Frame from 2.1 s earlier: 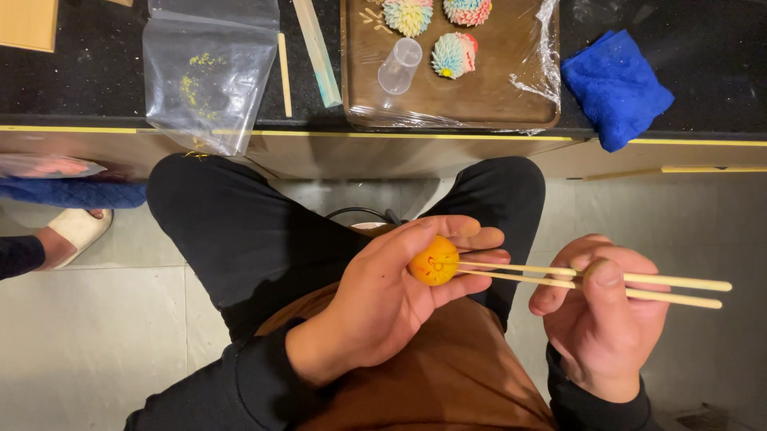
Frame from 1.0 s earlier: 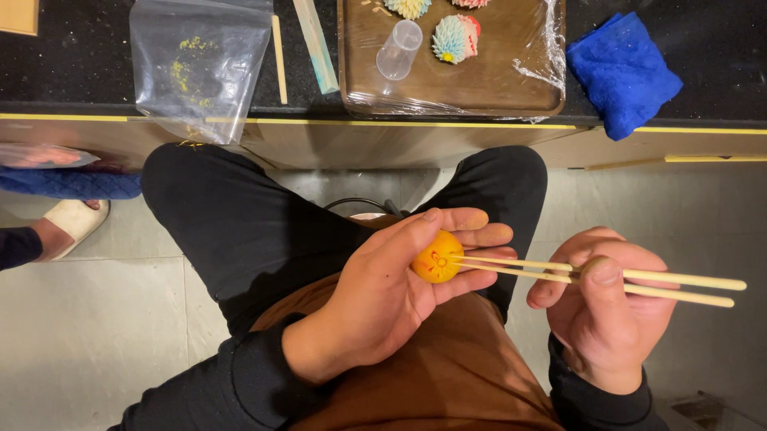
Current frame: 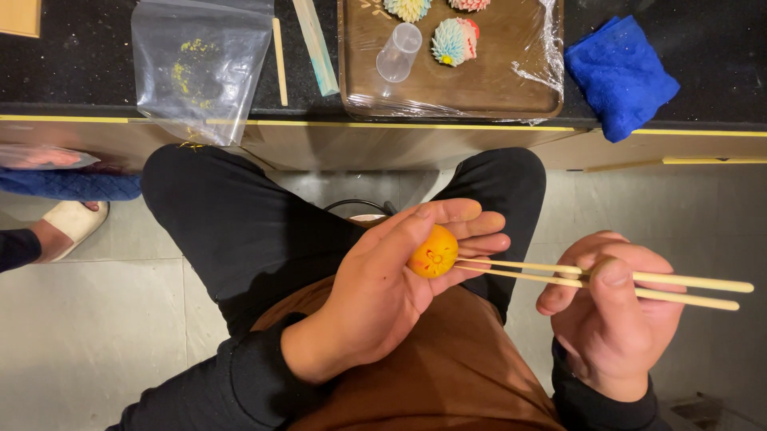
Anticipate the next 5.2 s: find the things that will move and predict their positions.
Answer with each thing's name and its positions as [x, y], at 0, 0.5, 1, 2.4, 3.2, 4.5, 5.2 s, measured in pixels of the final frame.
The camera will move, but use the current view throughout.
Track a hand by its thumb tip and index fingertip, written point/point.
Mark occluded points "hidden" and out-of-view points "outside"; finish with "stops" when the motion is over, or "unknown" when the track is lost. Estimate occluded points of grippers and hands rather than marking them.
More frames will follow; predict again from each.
pair of pointed wooden chopsticks: [602, 279] [594, 278] [591, 278] [592, 275] [599, 275] [600, 279] [616, 269]
right hand: [603, 262]/[577, 263] [591, 258]/[559, 277] [588, 258]/[559, 272] [592, 252]/[553, 296] [592, 253]/[563, 294] [592, 255]/[561, 299] [619, 249]/[585, 279]

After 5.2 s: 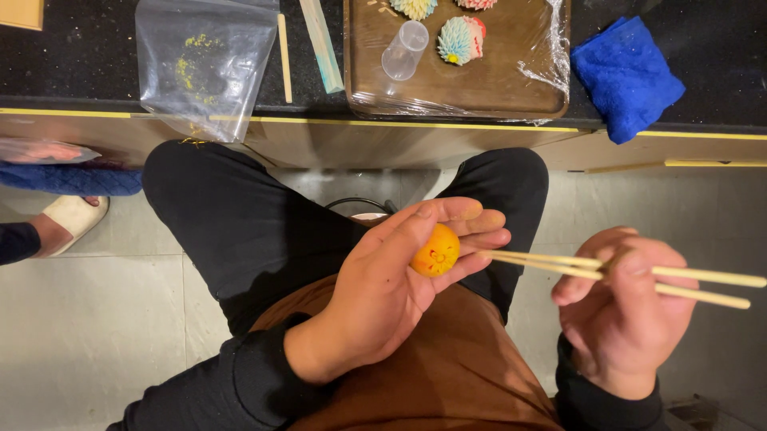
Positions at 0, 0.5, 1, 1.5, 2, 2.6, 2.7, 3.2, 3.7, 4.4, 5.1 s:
orange-yellow dough ball: [435, 250] [412, 237] [437, 226] [421, 227] [426, 243] [430, 251] [431, 250] [435, 256] [436, 256] [435, 256] [432, 251]
pair of pointed wooden chopsticks: [620, 272] [680, 155] [662, 176] [657, 176] [616, 262] [594, 270] [592, 276] stops
left hand: [429, 213]/[477, 209] [404, 206]/[443, 193] [429, 200]/[463, 173] [411, 198]/[470, 182] [427, 201]/[464, 211] [429, 209]/[474, 214] [433, 212]/[473, 215] [436, 214]/[480, 225] [438, 213]/[480, 224] [436, 216]/[481, 223] [431, 214]/[478, 216]
right hand: [623, 252]/[588, 282] [695, 138]/[683, 142] [680, 170]/[676, 173] [676, 158]/[649, 168] [627, 246]/[597, 246] [606, 257]/[578, 252] [598, 261]/[571, 259] [599, 265]/[578, 258] [592, 265]/[567, 271] [589, 262]/[566, 264] [600, 259]/[573, 262]

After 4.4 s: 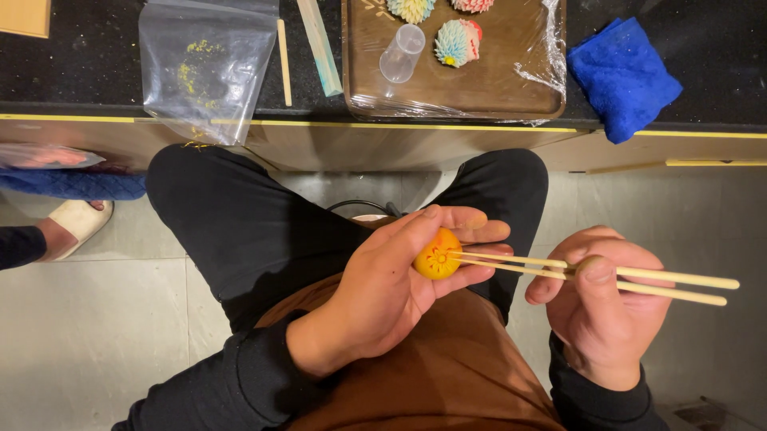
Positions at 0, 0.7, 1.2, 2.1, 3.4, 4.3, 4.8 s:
right hand: [589, 259]/[567, 261] [601, 256]/[574, 260] [591, 256]/[567, 263] [585, 248]/[555, 283] [591, 255]/[563, 285] [592, 251]/[553, 287] [598, 251]/[560, 294]

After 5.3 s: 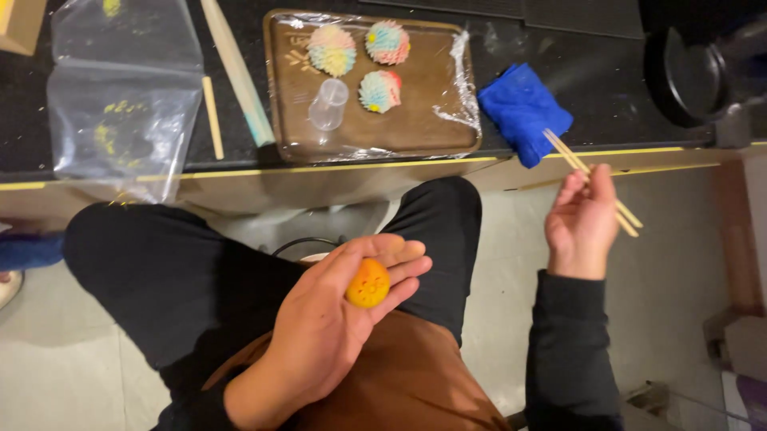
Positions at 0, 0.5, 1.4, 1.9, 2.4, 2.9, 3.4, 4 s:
pair of pointed wooden chopsticks: [592, 182] [579, 198] [506, 279] [509, 290] [509, 289] [507, 287] [509, 292] [501, 287]
left hand: [357, 249]/[401, 248] [358, 233]/[391, 226] [361, 234]/[412, 255] [367, 244]/[401, 252] [362, 241]/[403, 254] [365, 244]/[407, 255] [359, 243]/[406, 256] [347, 250]/[391, 249]
right hand: [601, 166]/[594, 173] [593, 189]/[586, 197] [511, 262]/[490, 266] [511, 280]/[492, 279] [508, 279]/[492, 280] [501, 277]/[487, 275] [506, 283]/[491, 278] [501, 267]/[472, 313]

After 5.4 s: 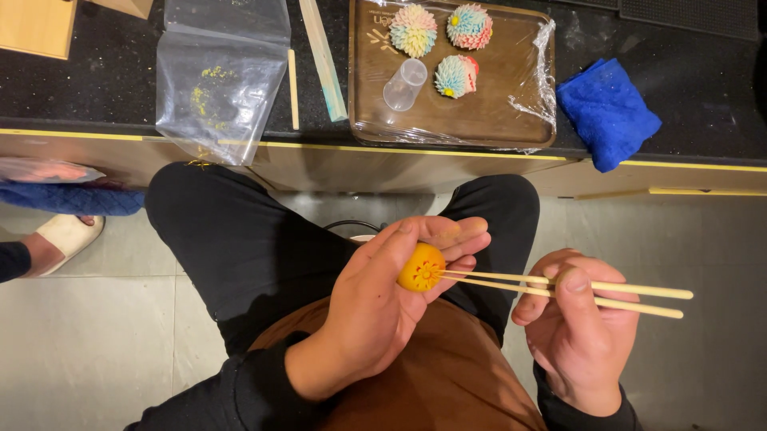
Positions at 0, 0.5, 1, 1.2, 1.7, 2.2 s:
right hand: [571, 271]/[544, 282] [567, 261]/[537, 296] [570, 261]/[540, 297] [570, 262]/[543, 290] [570, 272]/[541, 300] [570, 274]/[535, 305]

